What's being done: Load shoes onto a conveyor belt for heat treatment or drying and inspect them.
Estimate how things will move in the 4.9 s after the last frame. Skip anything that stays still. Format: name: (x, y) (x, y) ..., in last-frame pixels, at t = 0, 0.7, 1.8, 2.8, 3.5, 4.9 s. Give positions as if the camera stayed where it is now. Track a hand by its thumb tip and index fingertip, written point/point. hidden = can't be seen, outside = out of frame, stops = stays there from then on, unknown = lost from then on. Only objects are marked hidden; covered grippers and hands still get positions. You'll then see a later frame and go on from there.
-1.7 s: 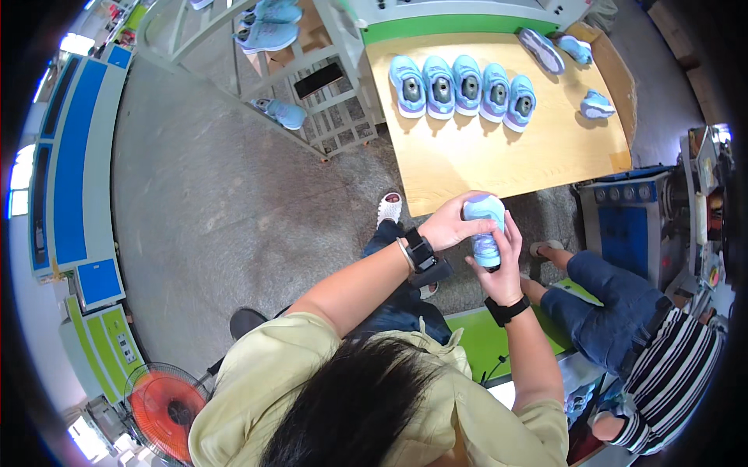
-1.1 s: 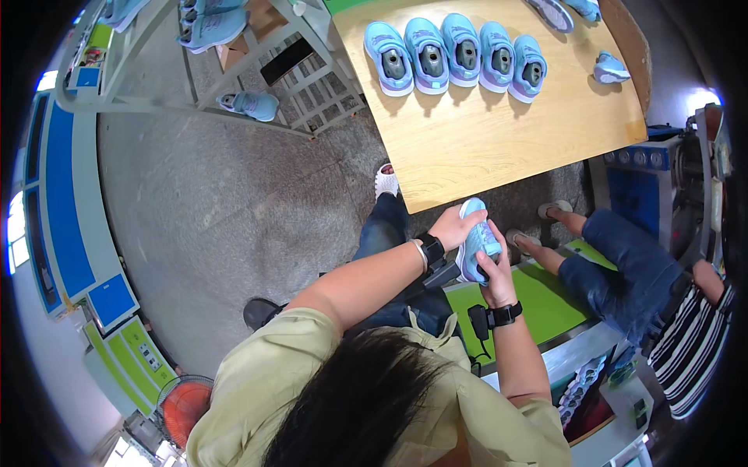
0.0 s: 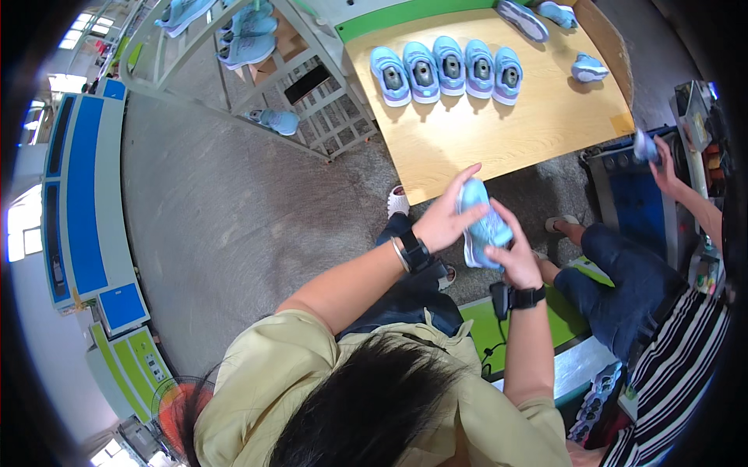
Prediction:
light blue sneaker: (483, 224) (455, 166) (442, 196) (446, 186) (450, 179) (436, 31)
left hand: (485, 209)/(477, 168) (444, 173)/(442, 144) (435, 187)/(442, 163) (449, 179)/(440, 163) (439, 149)/(442, 155) (487, 231)/(486, 227)
right hand: (484, 251)/(492, 203) (459, 184)/(476, 142) (474, 201)/(471, 187) (449, 184)/(458, 177) (461, 173)/(467, 165) (493, 422)/(476, 420)

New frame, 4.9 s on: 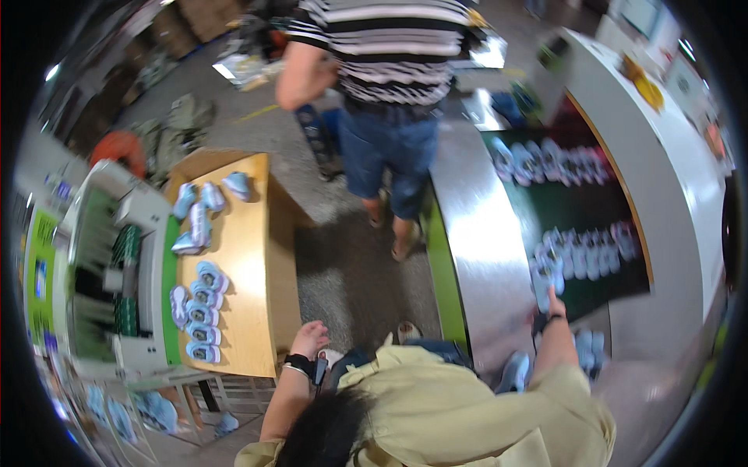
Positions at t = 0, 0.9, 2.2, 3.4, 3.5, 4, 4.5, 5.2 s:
light blue sneaker: (546, 280) (286, 341) (262, 331) (258, 333) (262, 331) (233, 351) (223, 344) (224, 341)
left hand: (317, 324)/(318, 321) (315, 326)/(308, 305) (288, 323)/(303, 309) (279, 315)/(292, 302) (279, 314)/(291, 302) (246, 351)/(237, 351) (251, 346)/(239, 344) (249, 343)/(233, 339)
right hand: (548, 286)/(549, 301) (311, 326)/(295, 311) (311, 330)/(279, 325) (296, 320)/(271, 323) (297, 315)/(274, 319) (254, 335)/(237, 327) (255, 334)/(232, 317) (251, 331)/(251, 322)

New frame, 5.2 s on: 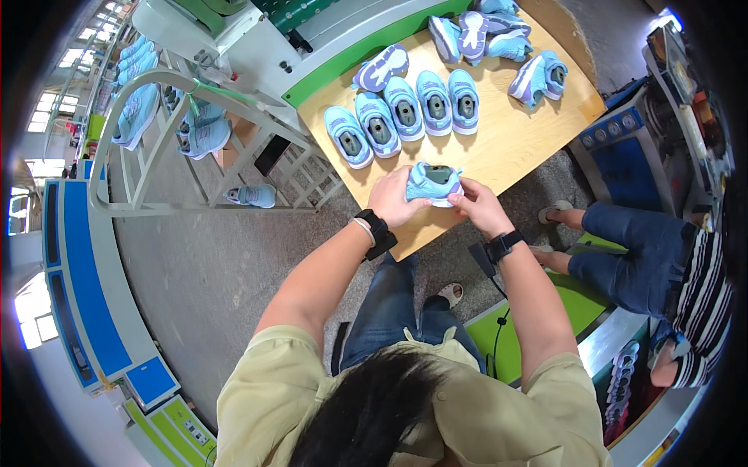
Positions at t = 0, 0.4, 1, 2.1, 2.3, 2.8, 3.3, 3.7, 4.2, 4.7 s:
light blue sneaker: (432, 184) (423, 219) (425, 216) (530, 131) (527, 133) (527, 133) (527, 133) (527, 133) (527, 133) (535, 114)
light blue sneaker: (527, 79) (527, 79) (527, 79) (531, 69) (527, 80) (506, 91) (506, 91) (506, 91) (506, 91) (510, 97)
light blue sneaker: (553, 75) (553, 75) (553, 75) (553, 75) (553, 75) (540, 63) outside outside outside outside
light blue sneaker: hidden hidden hidden (578, 99) (578, 99) (580, 93) (521, 13) outside stops
left hand: (432, 203)/(419, 172) (394, 245)/(416, 221) (415, 200)/(416, 192) (540, 93)/(524, 62) (530, 106)/(515, 65) (558, 84)/(536, 54) (459, 12)/outside outside (492, 97)/(484, 72) (511, 110)/(493, 77)
right hand: (449, 199)/(450, 184) (462, 235)/(443, 220) (439, 207)/(439, 202) (516, 157)/(531, 151) (584, 128)/(596, 137) (568, 113)/(591, 107) (530, 28)/(541, 15) outside (533, 163)/(540, 157) (524, 144)/(539, 125)

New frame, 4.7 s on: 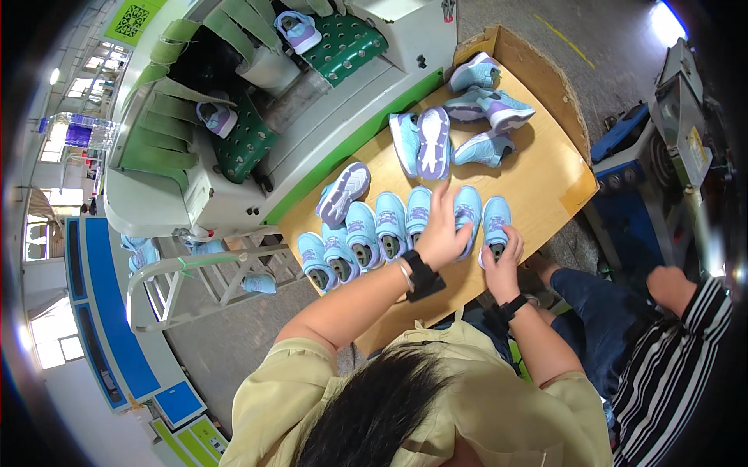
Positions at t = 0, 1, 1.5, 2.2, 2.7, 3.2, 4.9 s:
light blue sneaker: (497, 226) (289, 48) (286, 40) (286, 40) (286, 40) (286, 40) hidden
light blue sneaker: (466, 216) (222, 136) (213, 121) (213, 121) (213, 121) (213, 121) hidden
light blue sneaker: (434, 142) (434, 142) (434, 142) (434, 142) (454, 234) (326, 45) (292, 33)
light blue sneaker: (505, 111) (505, 111) (536, 152) (489, 223) (226, 154) (228, 134) (215, 106)
light blue sneaker: (484, 148) (484, 148) (484, 148) (484, 148) (484, 148) hidden (502, 228)
light blue sneaker: hidden hidden hidden hidden (476, 145) (476, 145) (533, 225)
left hand: (469, 225)/(452, 186) (216, 147)/(248, 129) (274, 131)/(308, 124) (490, 239)/(479, 200) (255, 153)/(221, 145) (242, 136)/(220, 128) (509, 232)/(493, 191)
right hand: (488, 249)/(506, 227) (323, 60)/(317, 20) (529, 148)/(554, 137) (509, 250)/(516, 238) (459, 253)/(477, 222) (329, 76)/(337, 32) (524, 253)/(545, 226)

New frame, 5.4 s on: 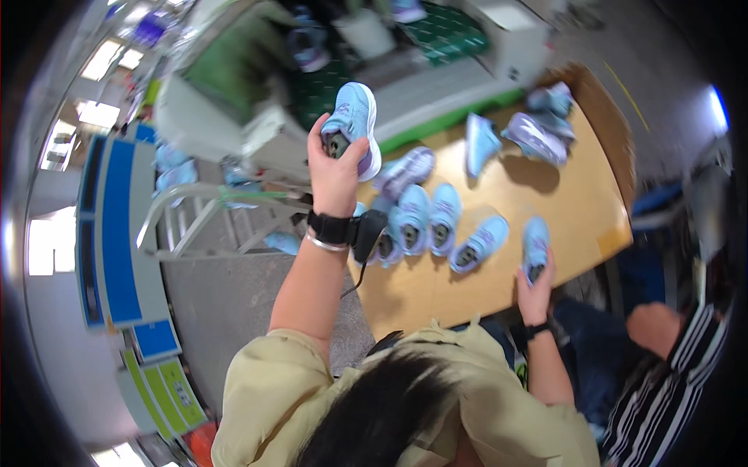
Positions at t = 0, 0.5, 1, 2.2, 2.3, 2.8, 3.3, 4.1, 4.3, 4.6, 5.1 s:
light blue sneaker: (353, 126) (312, 77) (301, 51) (301, 51) (301, 51) (301, 51) hidden hidden hidden hidden hidden
light blue sneaker: (535, 248) (455, 40) (406, 11) (406, 11) (406, 11) (406, 11) hidden hidden hidden hidden hidden
light blue sneaker: (554, 124) (554, 124) (554, 124) (554, 124) (554, 124) (554, 124) (554, 124) (544, 137) (526, 154) (519, 222) (425, 28)
light blue sneaker: (534, 138) (534, 138) (517, 143) (325, 101) (328, 87) (325, 75) (315, 59) stops
light blue sneaker: (479, 243) (479, 243) (479, 243) (472, 240) (477, 239) (432, 22) (419, 19) stops
light blue sneaker: hidden hidden hidden hidden hidden hidden (555, 201) (495, 237) (488, 236) (470, 253) (321, 73)
left hand: (365, 141)/(332, 115) (321, 78)/(294, 73) (356, 201)/(352, 185) (344, 99)/(317, 80) (347, 88)/(318, 70) (345, 75)/(320, 61) (371, 219)/(363, 194) (488, 264)/(493, 229) (479, 266)/(483, 229) (467, 270)/(463, 228) (346, 90)/(312, 70)
right hand: (525, 272)/(548, 248) (466, 74)/(488, 35) (530, 166)/(535, 140) (466, 271)/(480, 237) (472, 267)/(490, 233) (437, 45)/(450, 13) (490, 239)/(497, 217) (548, 157)/(565, 141) (528, 179)/(542, 165) (514, 249)/(538, 222) (432, 47)/(450, 14)

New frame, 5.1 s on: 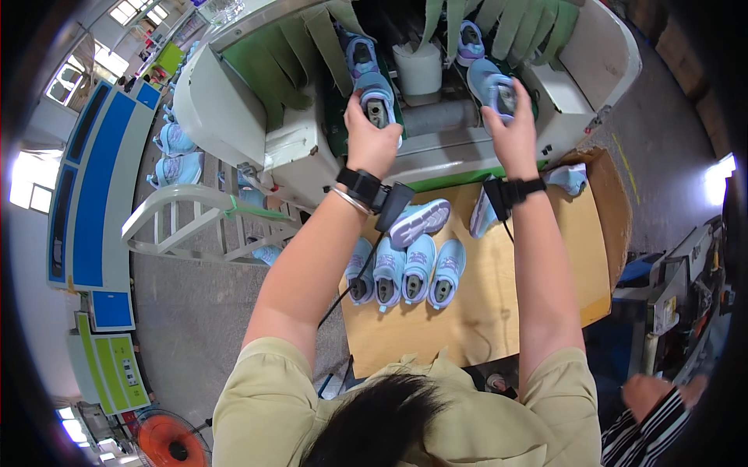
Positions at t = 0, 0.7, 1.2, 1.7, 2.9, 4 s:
light blue sneaker: (418, 222) (418, 222) (418, 222) (418, 222) (418, 222) (443, 232)
light blue sneaker: (491, 89) (481, 75) (481, 75) (481, 75) (481, 75) hidden
light blue sneaker: hidden (517, 204) (520, 188) (490, 306) (373, 104) (358, 77)
light blue sneaker: (446, 273) (446, 273) (446, 273) (446, 273) (488, 85) (472, 77)
light blue sneaker: (483, 212) (483, 212) (483, 212) (483, 212) (483, 212) (483, 293)
left hand: (392, 125)/(360, 91) (412, 311)/(416, 275) (431, 328)/(440, 299) (485, 336)/(486, 289) (391, 104)/(353, 82) (448, 247)/(435, 214)
right hand: (488, 107)/(514, 80) (493, 269)/(511, 249) (517, 179)/(521, 185) (483, 340)/(489, 326) (482, 97)/(504, 75) (477, 302)/(497, 281)

